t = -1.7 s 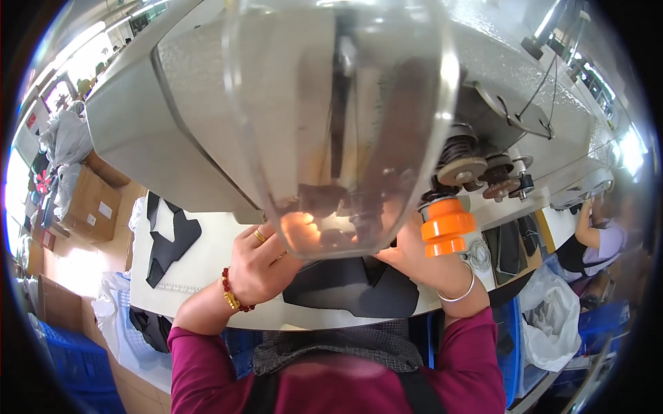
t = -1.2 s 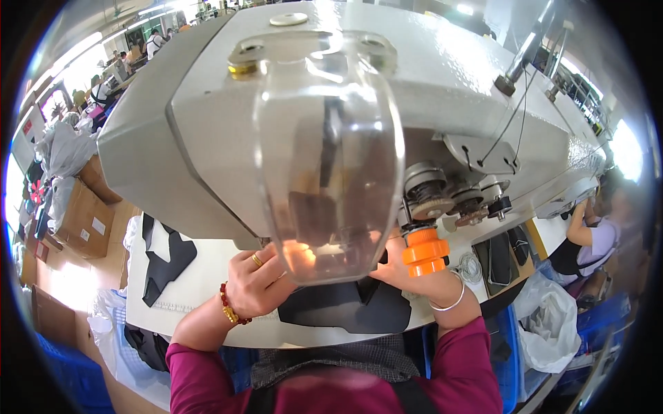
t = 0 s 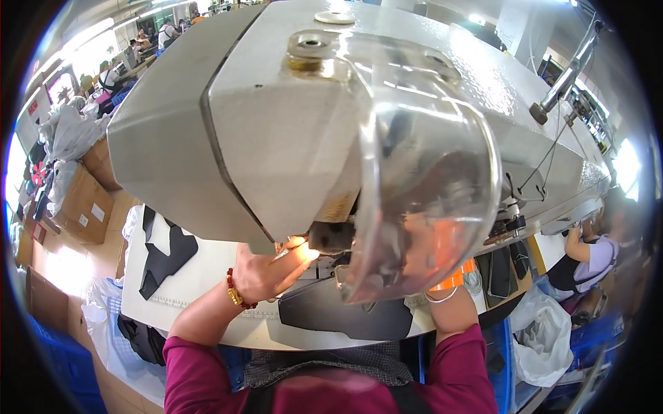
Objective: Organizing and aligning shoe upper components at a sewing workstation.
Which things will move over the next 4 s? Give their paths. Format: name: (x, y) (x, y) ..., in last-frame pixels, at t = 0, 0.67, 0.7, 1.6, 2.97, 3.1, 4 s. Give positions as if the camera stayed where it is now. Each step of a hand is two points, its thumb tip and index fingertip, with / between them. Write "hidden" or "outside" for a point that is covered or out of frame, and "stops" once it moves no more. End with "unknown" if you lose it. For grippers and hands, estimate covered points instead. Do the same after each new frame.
black shoe upper panel: (329, 259) (335, 253) (335, 251) (174, 172) hidden hidden hidden
black shoe upper panel: (357, 316) (357, 316) (357, 316) (357, 316) (352, 306) (354, 305) (348, 303)
left hand: (298, 259)/(304, 251) (299, 254)/(300, 247) (299, 254)/(300, 248) (161, 212)/(149, 184) (238, 228)/(237, 223) (238, 226)/(237, 220) (218, 204)/(212, 191)
right hand: (370, 243)/(379, 240) (373, 256)/(378, 230) (373, 260)/(379, 232) (389, 263)/(406, 224) (379, 334)/(365, 309) (384, 333)/(370, 311) (368, 328)/(357, 310)

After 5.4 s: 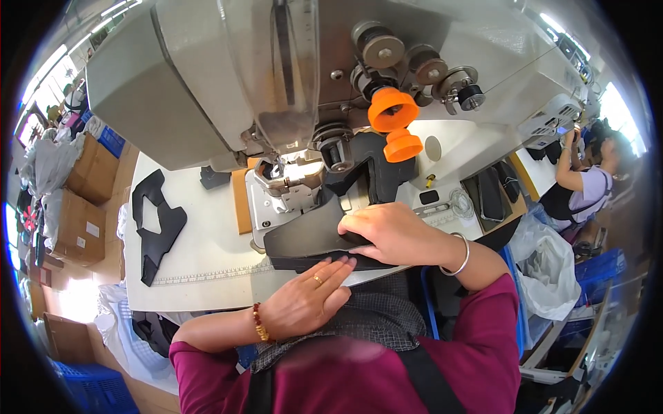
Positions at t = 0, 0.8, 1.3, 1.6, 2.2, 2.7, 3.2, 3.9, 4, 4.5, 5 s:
black shoe upper panel: (334, 230) (331, 214) (332, 208) (332, 205) (331, 199) (335, 199) (331, 202) (331, 202) (330, 203) (326, 196) (306, 199)
small black fabric patch: hidden (267, 198) (277, 201) (274, 201) (276, 205) (279, 203) (277, 209) (279, 199) (279, 196) (288, 190) hidden
left hand: (336, 302)/(336, 292) (255, 232)/(256, 232) (278, 235)/(274, 212) (276, 233)/(274, 213) (275, 237)/(277, 217) (275, 236)/(277, 218) (279, 236)/(278, 188) (273, 235)/(283, 205) (273, 235)/(284, 209) (269, 227)/(281, 192) (269, 223)/(276, 190)
right hand: (356, 251)/(349, 232) (330, 245)/(311, 199) (344, 223)/(328, 195) (346, 223)/(323, 200) (348, 222)/(311, 211) (351, 226)/(302, 222) (350, 226)/(303, 225) (345, 232)/(300, 226) (348, 234)/(302, 228) (321, 216)/(296, 208) (321, 208)/(301, 202)

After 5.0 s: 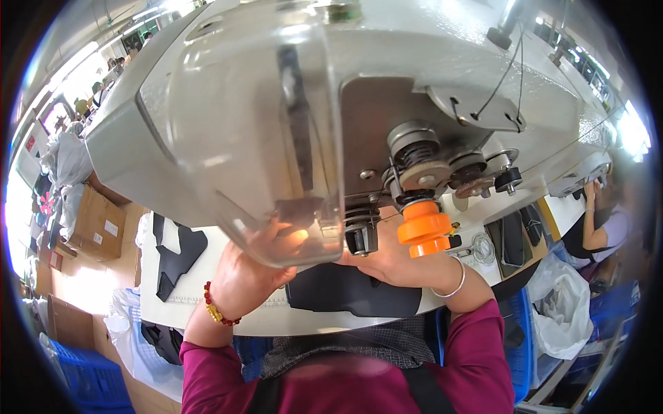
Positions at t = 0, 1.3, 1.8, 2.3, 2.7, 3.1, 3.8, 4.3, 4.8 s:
black shoe upper panel: (329, 246) (341, 256) (346, 250) (341, 244) (344, 235) (343, 238) (327, 248) (342, 232) (340, 230)
left hand: (291, 265)/(300, 235) (300, 262)/(304, 236) (299, 256)/(309, 241) (305, 251)/(311, 247) (296, 253)/(309, 243) (296, 247)/(306, 243) (305, 246)/(304, 239) (303, 240)/(307, 229) (304, 237)/(300, 232)
right hand: (343, 259)/(324, 251) (351, 255)/(342, 246) (351, 255)/(335, 241) (359, 250)/(366, 218) (363, 255)/(370, 234) (368, 263)/(363, 215) (364, 234)/(360, 199) (369, 227)/(371, 212) (380, 205)/(378, 212)

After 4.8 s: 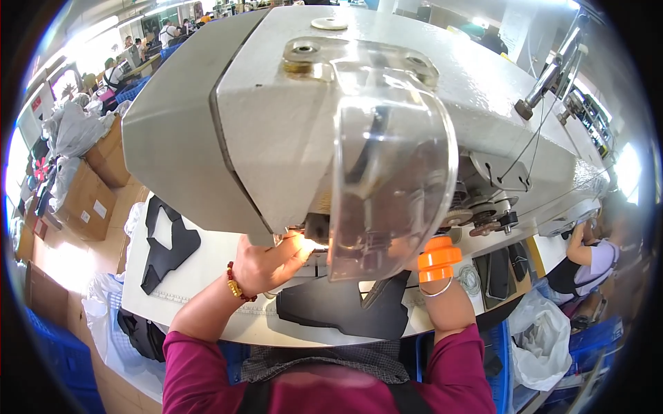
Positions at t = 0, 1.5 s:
black shoe upper panel: (337, 248) (210, 218)
left hand: (300, 251)/(297, 245) (183, 209)/(213, 205)
right hand: (379, 229)/(375, 235) (396, 251)/(408, 224)

